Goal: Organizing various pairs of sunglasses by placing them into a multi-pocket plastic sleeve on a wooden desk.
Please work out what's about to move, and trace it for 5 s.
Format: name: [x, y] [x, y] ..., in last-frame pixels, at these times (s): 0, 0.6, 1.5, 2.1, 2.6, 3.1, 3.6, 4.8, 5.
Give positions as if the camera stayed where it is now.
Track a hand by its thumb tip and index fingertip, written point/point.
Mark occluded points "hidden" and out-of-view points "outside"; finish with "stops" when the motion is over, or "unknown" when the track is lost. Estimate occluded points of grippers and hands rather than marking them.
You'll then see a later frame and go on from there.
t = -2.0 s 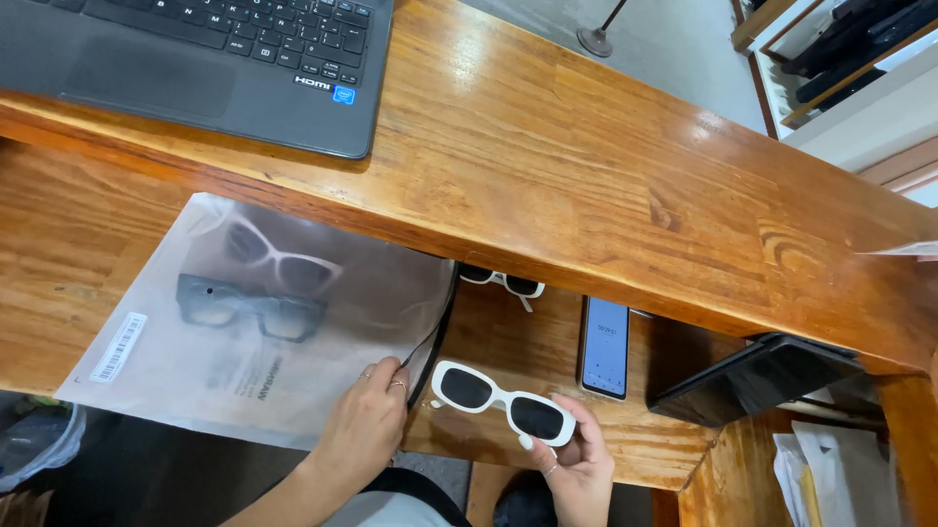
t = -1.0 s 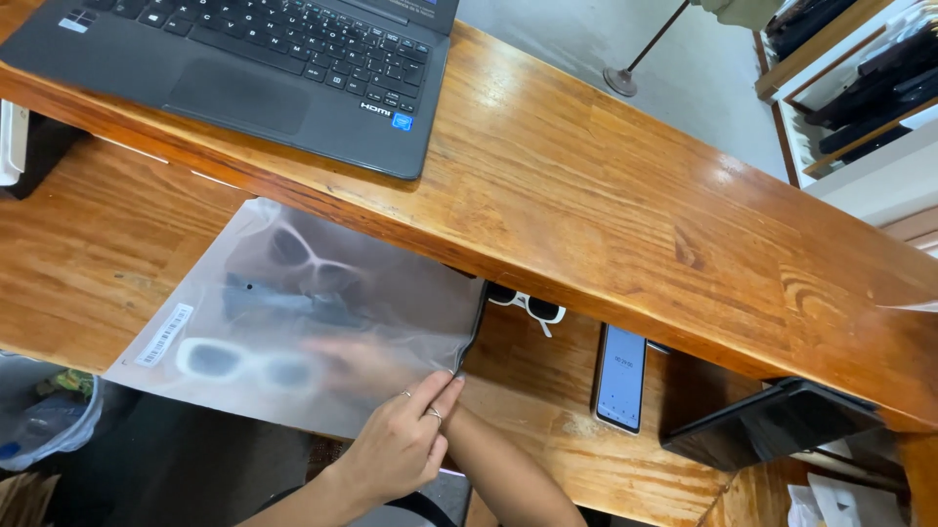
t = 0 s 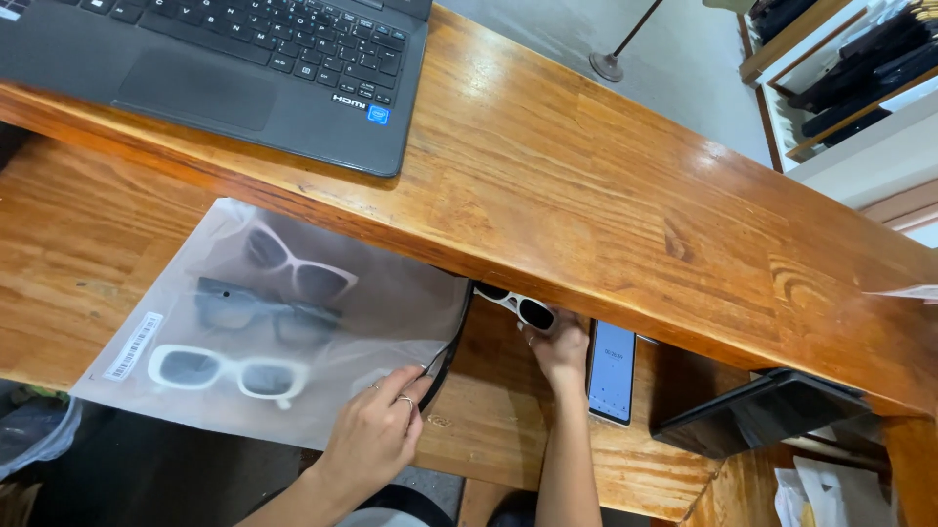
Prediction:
translucent plastic zip sleeve: [281, 325] [280, 326] [280, 326] [283, 325] [283, 332] [274, 332] [277, 332] [295, 339] [294, 342]
white rectangular sunglasses: [513, 302] [487, 378] [344, 247] stops
left hand: [411, 406]/[428, 378] [420, 412]/[431, 373] [409, 427]/[441, 387] [413, 428]/[442, 392] [444, 295]/[450, 276] [435, 258]/[425, 242] [422, 256]/[420, 263] [415, 468]/[417, 469] [412, 474]/[404, 483]
right hand: [523, 325]/[544, 310] [509, 413]/[521, 379] [385, 283]/[384, 265] [496, 329]/[487, 319] [458, 296]/[451, 289] [446, 324]/[443, 326] [414, 459]/[426, 474] [435, 453]/[425, 451] [444, 422]/[431, 424]

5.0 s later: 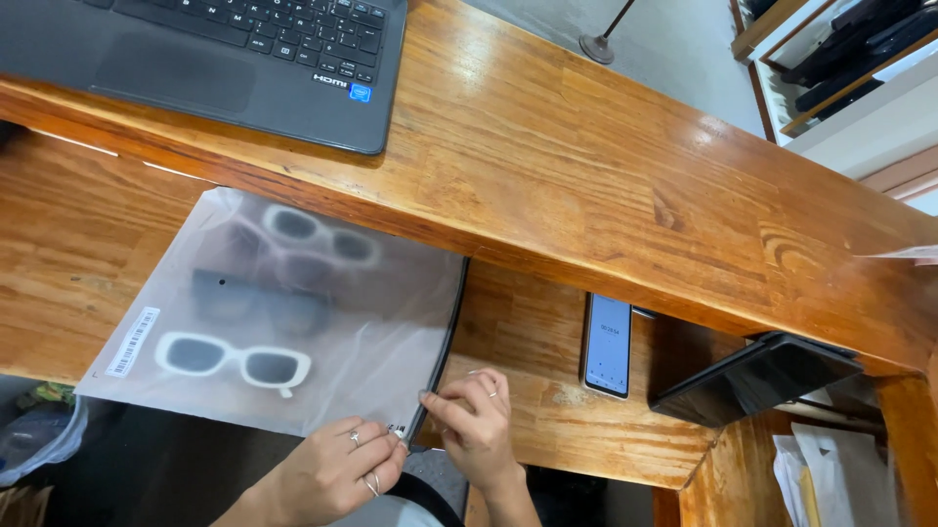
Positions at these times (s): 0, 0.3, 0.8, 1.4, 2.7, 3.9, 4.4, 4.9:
black square-frame sunglasses: [261, 300] [261, 300] [261, 300] [261, 300] [261, 300] [260, 296] [362, 321] [471, 362]
left hand: [404, 446]/[396, 455] [394, 451]/[381, 461] [389, 452]/[375, 463] [390, 438]/[376, 446] [416, 384]/[425, 373] [419, 401]/[439, 389] [397, 377]/[409, 366] [360, 354]/[369, 347]
right hand: [436, 396]/[422, 398] [458, 343]/[438, 341] [476, 287]/[463, 276] [447, 360]/[461, 336] [430, 366]/[428, 378] [286, 304]/[291, 308] [387, 365]/[375, 339] [492, 412]/[508, 371]

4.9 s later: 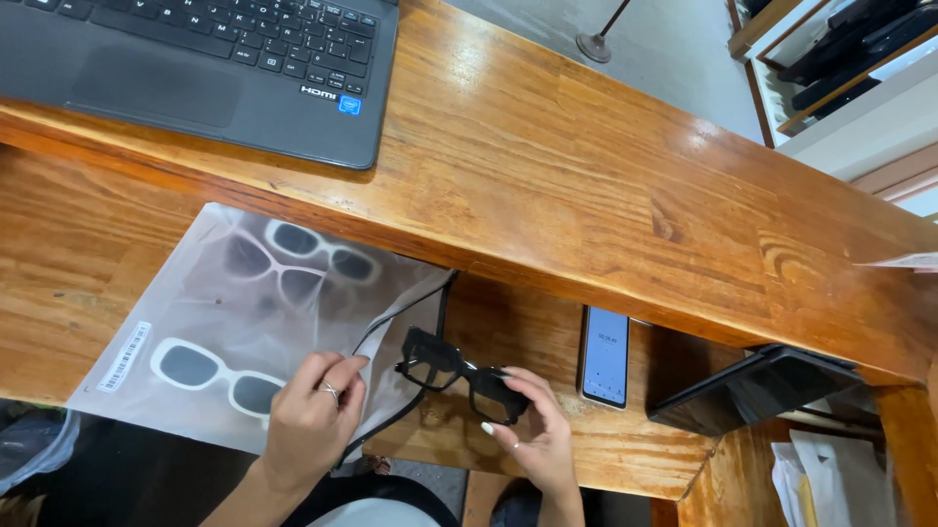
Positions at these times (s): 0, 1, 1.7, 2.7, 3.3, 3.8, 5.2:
black square-frame sunglasses: [465, 375] [487, 416] [493, 422] [475, 405] [477, 391] [465, 379] [482, 404]
left hand: [352, 365]/[362, 358] [412, 442]/[419, 373] [407, 453]/[419, 345] [403, 435]/[412, 372] [407, 411]/[423, 346] [395, 370]/[407, 325] [433, 390]/[442, 360]
right hand: [487, 422]/[503, 379] [553, 498]/[555, 396] [542, 484]/[563, 403] [529, 463]/[544, 388] [538, 429]/[537, 379] [519, 415]/[528, 367] [551, 417]/[530, 400]

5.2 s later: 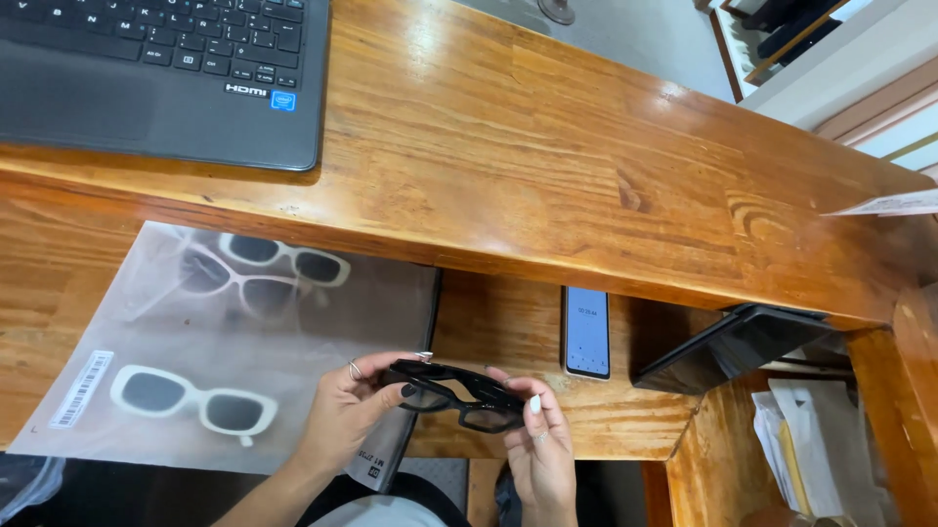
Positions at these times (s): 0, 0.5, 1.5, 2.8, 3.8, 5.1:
black square-frame sunglasses: [459, 398] [475, 409] [413, 402] [426, 426] [511, 318] [478, 299]
left hand: [411, 387]/[418, 356] [413, 395]/[430, 388] [358, 350]/[355, 331] [410, 421]/[408, 401] [415, 427]/[418, 381] [380, 382]/[380, 391]
right hand: [532, 401]/[511, 386] [523, 425]/[522, 395] [489, 431]/[487, 374] [493, 434]/[471, 392] [573, 330]/[565, 331] [397, 366]/[393, 371]

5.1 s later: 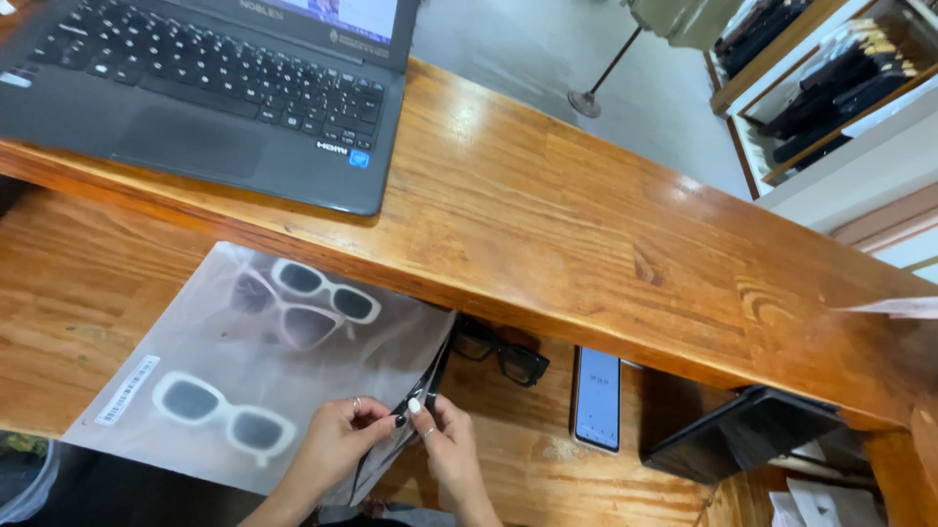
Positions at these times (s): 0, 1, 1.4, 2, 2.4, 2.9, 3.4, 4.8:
white rectangular sunglasses: [223, 411] [212, 400] [278, 391] [493, 425] [483, 443] [486, 455] [494, 463] [495, 446]
left hand: [394, 422]/[393, 431] [414, 436]/[434, 422] [389, 418]/[400, 399] [374, 433]/[400, 422] [422, 461]/[427, 400] [399, 457]/[445, 428] [402, 462]/[444, 424] [417, 427]/[428, 425]
right hand: [413, 407]/[407, 412] [340, 462]/[335, 463] [358, 429]/[355, 429] [546, 459]/[547, 433] [541, 475]/[534, 439] [554, 487]/[535, 460] [565, 500]/[549, 454] [558, 483]/[550, 445]

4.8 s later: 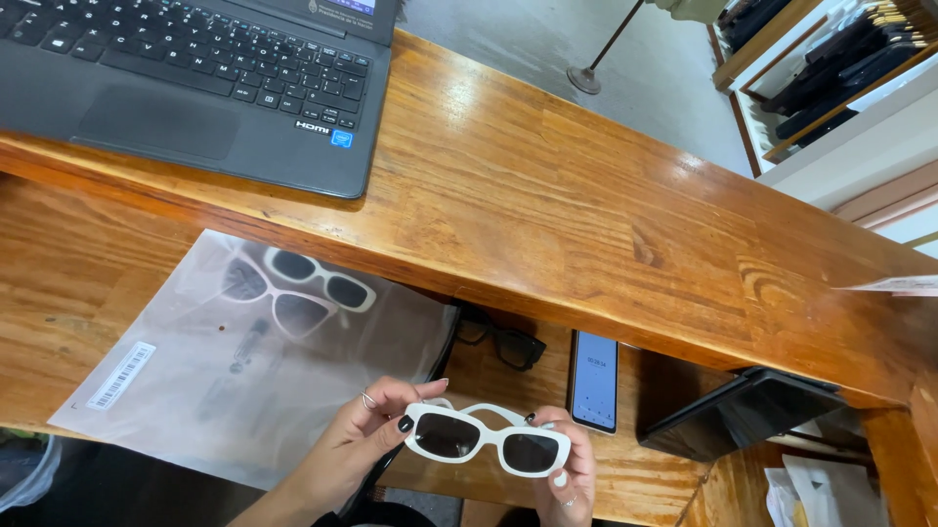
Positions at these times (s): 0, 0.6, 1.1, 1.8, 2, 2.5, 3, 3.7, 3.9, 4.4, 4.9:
white rectangular sunglasses: [488, 438] [469, 422] [477, 418] [478, 412] [492, 417] [512, 402] [471, 384] stops
pink cat-eye sunglasses: [273, 294] [273, 294] [273, 294] [273, 294] [273, 294] [273, 294] [273, 294] [273, 294] [273, 294] [273, 294] [282, 317]
left hand: [408, 419]/[420, 416] [396, 409]/[417, 400] [409, 399]/[431, 370] [404, 399]/[422, 381] [397, 417]/[406, 371] [352, 448]/[365, 401] [360, 411]/[363, 379] [387, 435]/[362, 373] [389, 438]/[373, 373] [383, 455]/[412, 405] [360, 432]/[407, 392]
right hand: [553, 471]/[546, 432] [522, 444]/[512, 406] [532, 446]/[524, 410] [531, 443]/[535, 408] [541, 446]/[550, 410] [559, 435]/[566, 407] [512, 408]/[523, 385] [525, 416]/[533, 391] [430, 429]/[408, 412] [311, 361]/[304, 376] [319, 370]/[302, 380]

